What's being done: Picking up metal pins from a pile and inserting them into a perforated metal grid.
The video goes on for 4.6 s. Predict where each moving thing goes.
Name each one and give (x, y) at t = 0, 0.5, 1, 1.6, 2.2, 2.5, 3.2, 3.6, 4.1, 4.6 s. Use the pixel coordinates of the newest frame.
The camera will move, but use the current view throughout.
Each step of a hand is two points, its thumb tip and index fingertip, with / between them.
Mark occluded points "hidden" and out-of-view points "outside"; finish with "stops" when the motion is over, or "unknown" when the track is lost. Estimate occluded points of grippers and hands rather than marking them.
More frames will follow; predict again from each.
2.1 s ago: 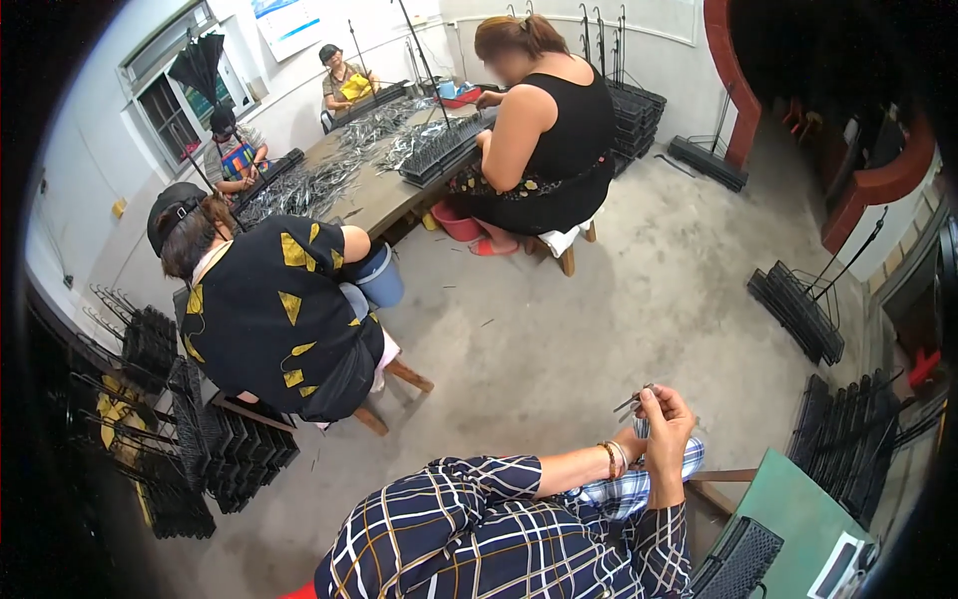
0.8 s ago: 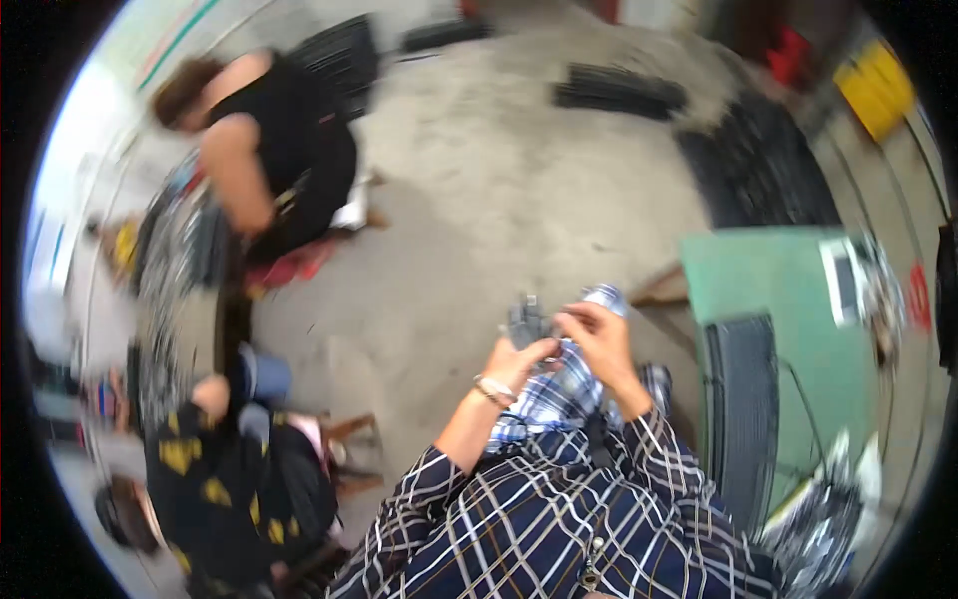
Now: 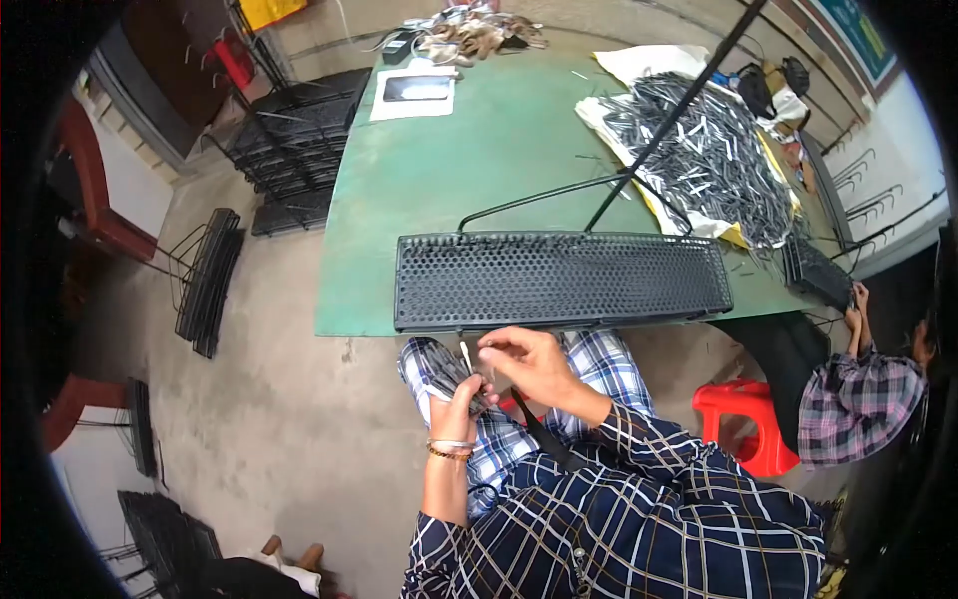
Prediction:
bundle of metal pins: (454, 377) (538, 335) (542, 332) (548, 336) (554, 337) (550, 330) (547, 334) (548, 328) (554, 328) (555, 337)
left hand: (476, 379)/(476, 370) (561, 342)/(562, 340) (563, 340)/(566, 343) (572, 345)/(574, 346) (579, 344)/(581, 346) (577, 335)/(577, 331) (575, 342)/(574, 341) (576, 333)/(576, 326) (576, 332)/(580, 329) (578, 344)/(580, 343)
right hand: (486, 355)/(482, 345) (603, 242)/(602, 230) (572, 236)/(574, 228) (572, 236)/(574, 232) (568, 242)/(570, 236) (572, 300)/(567, 296) (577, 243)/(577, 234) (571, 306)/(567, 308) (586, 301)/(580, 302) (591, 230)/(589, 222)

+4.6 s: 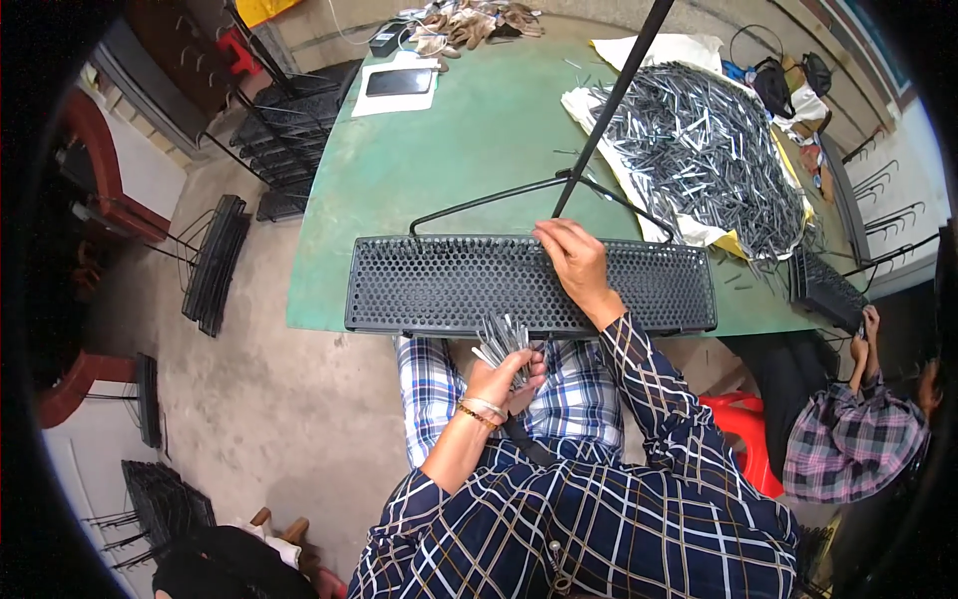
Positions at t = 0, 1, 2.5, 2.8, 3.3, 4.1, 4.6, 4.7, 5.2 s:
right hand: (545, 235)/(544, 225) (533, 296)/(529, 296) (535, 243)/(536, 235) (538, 246)/(541, 237) (550, 265)/(548, 258) (561, 232)/(565, 225) (562, 233)/(563, 227) (559, 233)/(562, 228) (546, 281)/(537, 269)

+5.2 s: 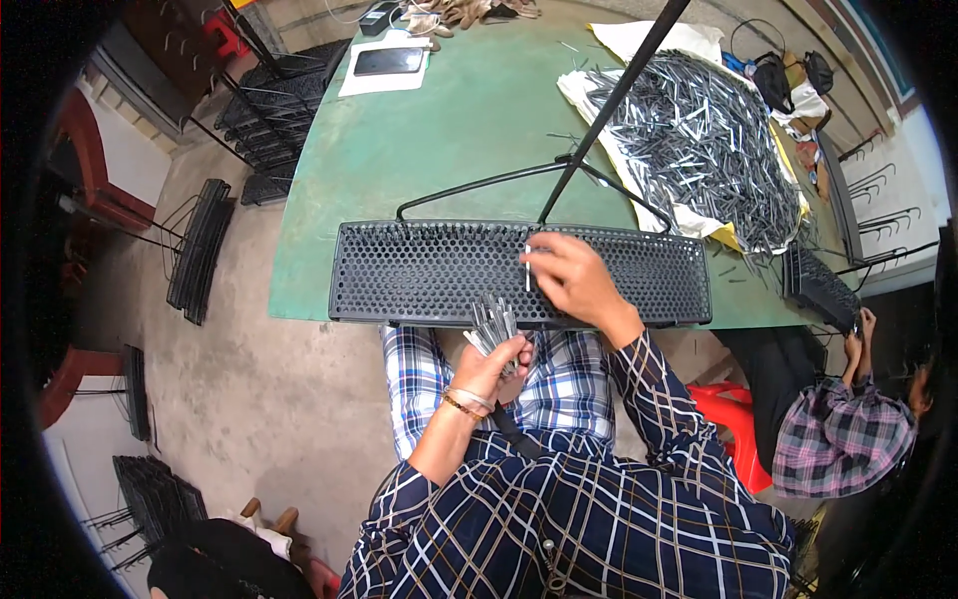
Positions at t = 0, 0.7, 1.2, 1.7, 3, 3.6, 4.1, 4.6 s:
black perforated metal grid rack: (519, 273) (519, 273) (519, 273) (518, 272) (558, 272) (563, 265) stops
bundle of metal pins: (493, 326) (424, 323) (281, 314) (293, 301) (312, 283) (368, 311) (432, 331) (437, 324)
left hand: (520, 337)/(526, 339) (454, 327)/(454, 325) (302, 301)/(302, 303) (311, 288)/(311, 293) (332, 276)/(332, 278) (400, 316)/(401, 313) (460, 346)/(462, 341) (461, 335)/(466, 332)
right hand: (541, 270)/(532, 258) (554, 244)/(555, 238) (537, 237)/(540, 227) (542, 234)/(546, 226) (712, 267)/(711, 277) (604, 286)/(605, 272) (438, 301)/(434, 300) (457, 264)/(458, 262)

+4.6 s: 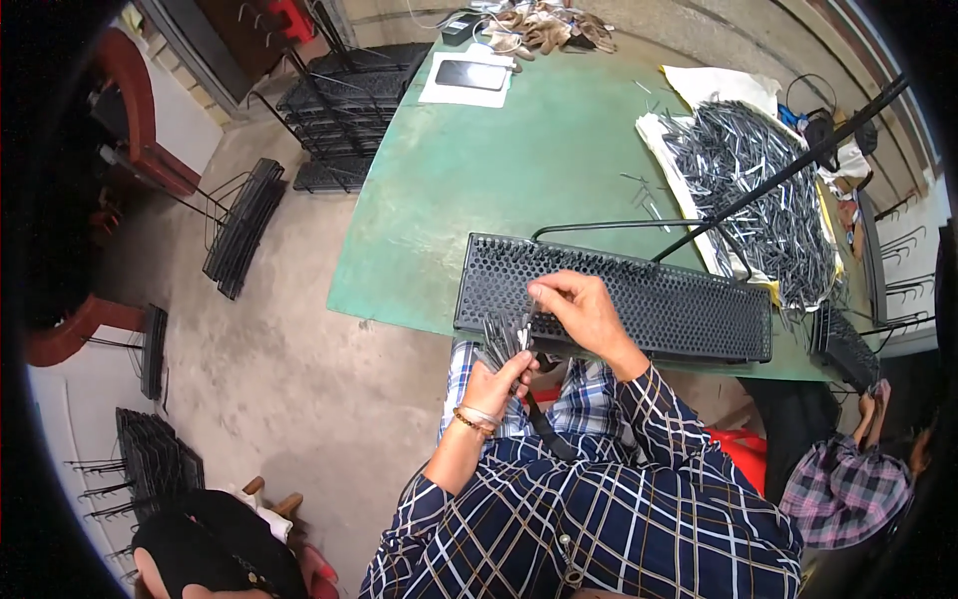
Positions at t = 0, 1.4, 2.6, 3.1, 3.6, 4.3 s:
bundle of metal pins: (504, 344) (496, 344) (494, 343) (493, 342) (490, 340) (485, 341)
left hand: (526, 358)/(530, 355) (518, 358)/(522, 355) (515, 351)/(518, 356) (515, 352)/(519, 355) (514, 351)/(511, 346) (508, 347)/(511, 344)
right hand: (537, 291)/(535, 289) (476, 263)/(475, 251) (490, 236)/(495, 234) (485, 252)/(490, 247) (485, 261)/(487, 252) (514, 260)/(513, 254)

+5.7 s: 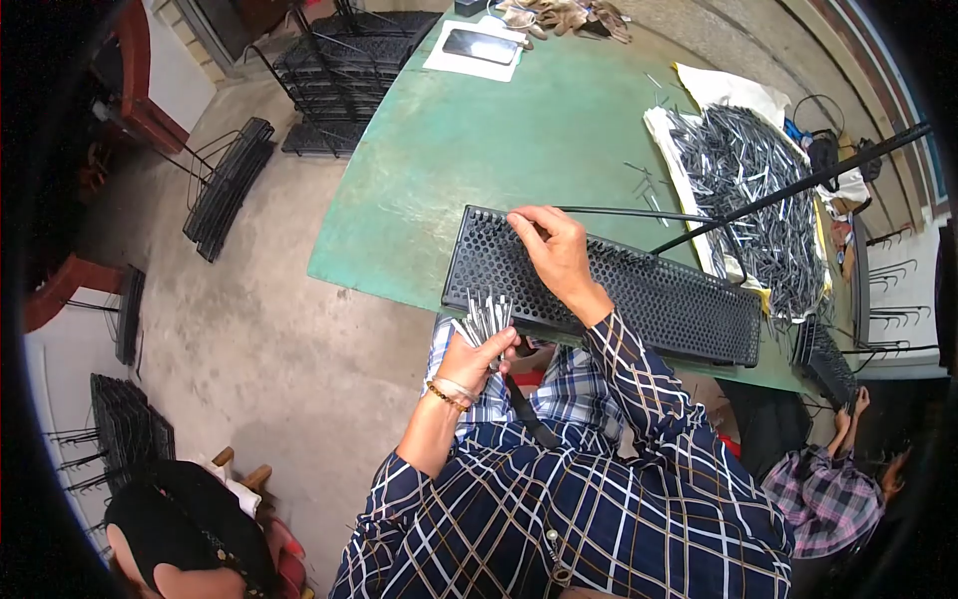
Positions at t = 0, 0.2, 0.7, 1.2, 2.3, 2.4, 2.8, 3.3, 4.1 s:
single metal pin: hidden hidden hidden hidden (520, 309) (520, 310) (526, 285) hidden hidden
right hand: (515, 220)/(518, 213) (511, 218)/(515, 213) (495, 248)/(498, 240) (531, 240)/(525, 235) (527, 305)/(523, 295) (527, 305)/(522, 296) (543, 265)/(536, 256) (515, 228)/(514, 216) (504, 288)/(501, 277)

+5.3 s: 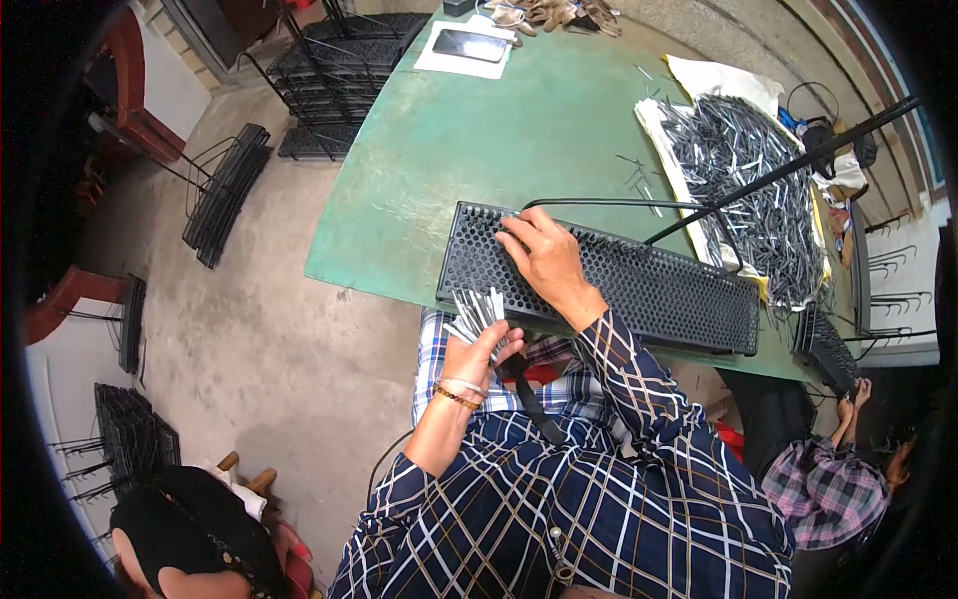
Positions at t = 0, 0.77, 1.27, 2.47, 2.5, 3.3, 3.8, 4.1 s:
bundle of metal pins: (476, 316) (474, 317) (480, 316) (481, 319) (481, 318) (488, 315) (501, 312) (495, 310)
left hand: (503, 324)/(503, 321) (504, 320)/(502, 305) (507, 325)/(505, 313) (510, 326)/(510, 324) (511, 326)/(511, 324) (517, 326)/(519, 321) (527, 319)/(532, 313) (519, 317)/(524, 314)
right hand: (506, 236)/(511, 227) (512, 299)/(513, 299) (512, 299)/(512, 298) (523, 237)/(527, 227) (523, 237)/(528, 227) (524, 255)/(525, 244) (532, 293)/(530, 291) (534, 287)/(531, 284)

